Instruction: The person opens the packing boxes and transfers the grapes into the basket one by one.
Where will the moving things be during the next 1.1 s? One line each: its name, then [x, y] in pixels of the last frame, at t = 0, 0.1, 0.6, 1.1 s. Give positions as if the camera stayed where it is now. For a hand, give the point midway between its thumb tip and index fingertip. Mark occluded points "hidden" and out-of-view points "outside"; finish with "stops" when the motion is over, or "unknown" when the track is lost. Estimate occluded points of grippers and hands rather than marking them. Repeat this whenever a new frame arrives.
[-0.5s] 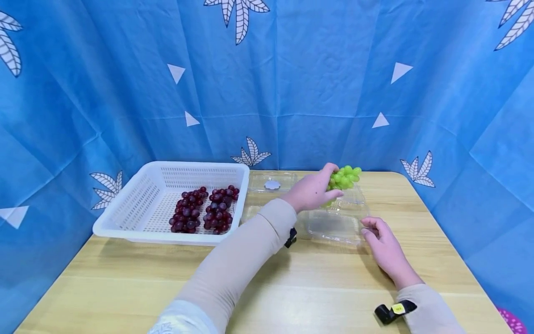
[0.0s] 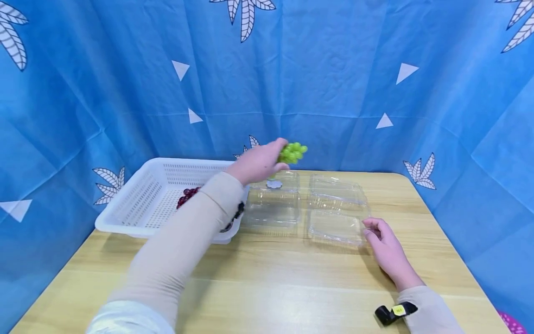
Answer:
bunch of green grapes: [290, 153] [273, 151] [203, 156] [162, 184]
left hand: [286, 157] [269, 155] [199, 157] [163, 181]

